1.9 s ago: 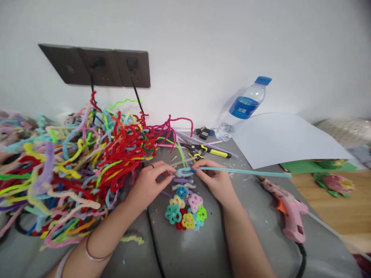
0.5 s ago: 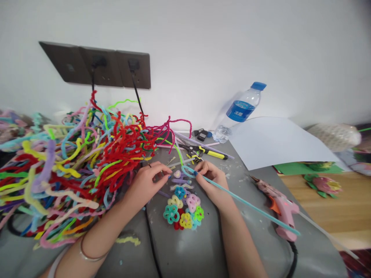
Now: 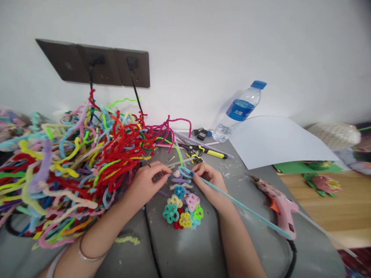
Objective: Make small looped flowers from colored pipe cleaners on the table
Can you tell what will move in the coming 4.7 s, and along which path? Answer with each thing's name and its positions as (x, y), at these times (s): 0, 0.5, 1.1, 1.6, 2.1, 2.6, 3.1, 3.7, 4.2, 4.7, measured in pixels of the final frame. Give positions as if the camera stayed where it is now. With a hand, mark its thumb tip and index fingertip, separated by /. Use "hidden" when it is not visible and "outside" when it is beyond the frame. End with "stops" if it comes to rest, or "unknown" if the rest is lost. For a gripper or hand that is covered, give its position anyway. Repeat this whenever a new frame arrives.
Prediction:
light blue pipe cleaner: (230, 197) (229, 197) (231, 194) (218, 195) (221, 189) (222, 187) (221, 184) (222, 186) (223, 190) (226, 186)
left hand: (165, 175)/(171, 176) (165, 175)/(171, 176) (167, 175)/(172, 171) (178, 185)/(182, 179) (173, 179)/(175, 183) (168, 174)/(168, 176) (166, 173)/(166, 174) (170, 179)/(171, 180) (174, 181)/(176, 185) (169, 173)/(171, 177)
right hand: (190, 174)/(199, 179) (189, 175)/(198, 180) (195, 169)/(201, 175) (185, 179)/(188, 181) (184, 179)/(187, 181) (191, 175)/(193, 177) (192, 173)/(195, 176) (191, 175)/(190, 177) (186, 179)/(187, 178) (192, 171)/(192, 174)

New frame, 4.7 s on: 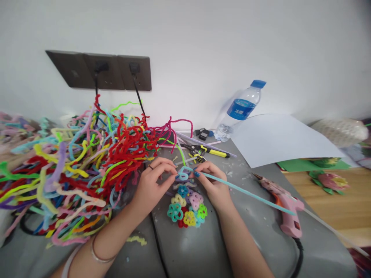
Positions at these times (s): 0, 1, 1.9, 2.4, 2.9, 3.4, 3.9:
light blue pipe cleaner: (229, 184) (231, 216) (240, 233) (247, 238) (256, 216) (242, 223) (240, 201)
left hand: (172, 173)/(175, 176) (172, 176)/(174, 180) (173, 184)/(176, 190) (171, 182)/(173, 188) (174, 184)/(176, 187) (177, 184)/(174, 181) (180, 189)/(177, 175)
right hand: (195, 171)/(195, 173) (185, 184)/(188, 183) (184, 192)/(187, 190) (186, 195)/(188, 192) (203, 184)/(200, 181) (186, 187)/(184, 183) (195, 181)/(188, 175)

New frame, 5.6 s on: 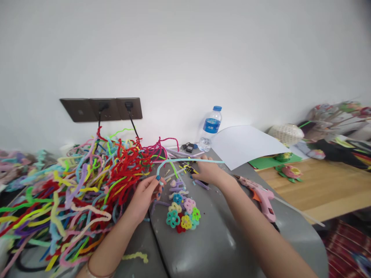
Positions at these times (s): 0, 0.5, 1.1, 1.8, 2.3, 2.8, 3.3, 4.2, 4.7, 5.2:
light blue pipe cleaner: (180, 160) (182, 153) (181, 166) (167, 171) (160, 170) (158, 169) (166, 175) (175, 201) (171, 188) (167, 185)
yellow and black pliers: (189, 168) (199, 157) (207, 201) (195, 194) (188, 177) (191, 164) (187, 163) stops
left hand: (164, 178)/(165, 185) (164, 178)/(164, 181) (169, 180)/(171, 189) (166, 179)/(167, 190) (160, 174)/(160, 183) (162, 176)/(162, 173) (167, 180)/(162, 185) (177, 204)/(176, 210) (174, 190)/(169, 195) (170, 184)/(168, 186)
right hand: (194, 174)/(192, 163) (198, 165)/(204, 158) (217, 224)/(201, 213) (196, 207)/(189, 203) (189, 187)/(188, 185) (191, 172)/(197, 166) (176, 170)/(172, 167) (176, 193)/(175, 199) (179, 182)/(177, 186) (174, 189)/(174, 194)

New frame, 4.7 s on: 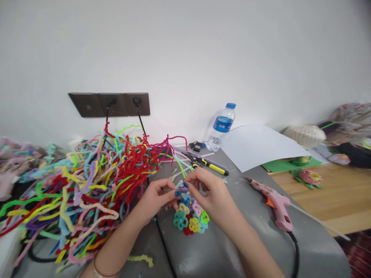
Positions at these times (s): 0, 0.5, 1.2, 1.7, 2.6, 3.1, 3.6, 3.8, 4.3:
light blue pipe cleaner: (180, 189) (176, 186) (177, 185) (183, 187) (183, 195) (183, 192) (183, 193) (182, 193) (184, 198)
left hand: (184, 192)/(177, 196) (179, 185)/(176, 186) (178, 183)/(174, 186) (184, 189)/(182, 189) (186, 195)/(182, 191) (185, 191)/(179, 191) (187, 196)/(179, 191) (187, 196)/(178, 191) (185, 199)/(177, 193)
right hand: (189, 183)/(187, 187) (183, 190)/(183, 195) (183, 191)/(183, 196) (190, 185)/(187, 185) (188, 193)/(186, 197) (190, 191)/(189, 194) (191, 192)/(189, 194) (191, 192)/(189, 195) (188, 195)/(189, 201)

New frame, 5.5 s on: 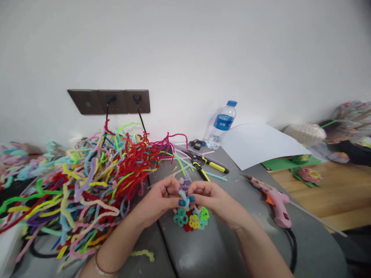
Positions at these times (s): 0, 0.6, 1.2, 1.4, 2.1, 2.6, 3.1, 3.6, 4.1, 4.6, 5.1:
light blue pipe cleaner: (185, 198) (184, 186) (187, 195) (187, 198) (178, 185) (181, 183) (178, 180) (177, 181) (186, 187) stops
left hand: (190, 204)/(178, 193) (183, 184)/(181, 185) (188, 199)/(182, 194) (188, 207)/(184, 197) (178, 185)/(169, 186) (183, 186)/(175, 183) (180, 183)/(169, 184) (178, 182)/(169, 183) (189, 192)/(182, 189) (185, 186)/(183, 187) (185, 189)/(182, 193)
right hand: (186, 197)/(188, 199) (188, 185)/(189, 189) (187, 191)/(189, 193) (189, 198)/(189, 199) (184, 182)/(182, 185) (185, 180)/(184, 182) (183, 182)/(181, 182) (184, 186)/(178, 184) (189, 182)/(186, 184) (191, 185)/(192, 187) (187, 186)/(187, 190)

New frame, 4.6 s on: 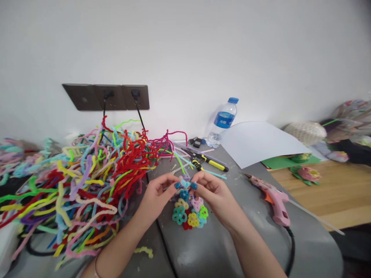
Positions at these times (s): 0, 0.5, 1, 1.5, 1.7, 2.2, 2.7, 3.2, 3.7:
light blue pipe cleaner: (184, 184) (185, 186) (186, 188) (186, 191) (182, 184) (177, 177) (181, 180) (183, 179) (180, 178)
yellow and black pliers: (201, 160) (201, 160) (201, 160) (201, 160) (201, 160) (201, 160) (238, 190) (226, 176) (256, 184)
left hand: (184, 184)/(182, 186) (184, 188)/(181, 192) (184, 191)/(179, 195) (186, 194)/(180, 202) (183, 189)/(176, 196) (179, 181)/(175, 190) (185, 182)/(177, 194) (189, 181)/(180, 194) (185, 180)/(177, 192)
right hand: (190, 183)/(191, 186) (186, 184)/(186, 189) (186, 183)/(187, 191) (184, 189)/(187, 195) (201, 168)/(197, 170) (201, 169)/(205, 156) (234, 198)/(227, 192) (229, 169)/(215, 181) (244, 194)/(230, 176)

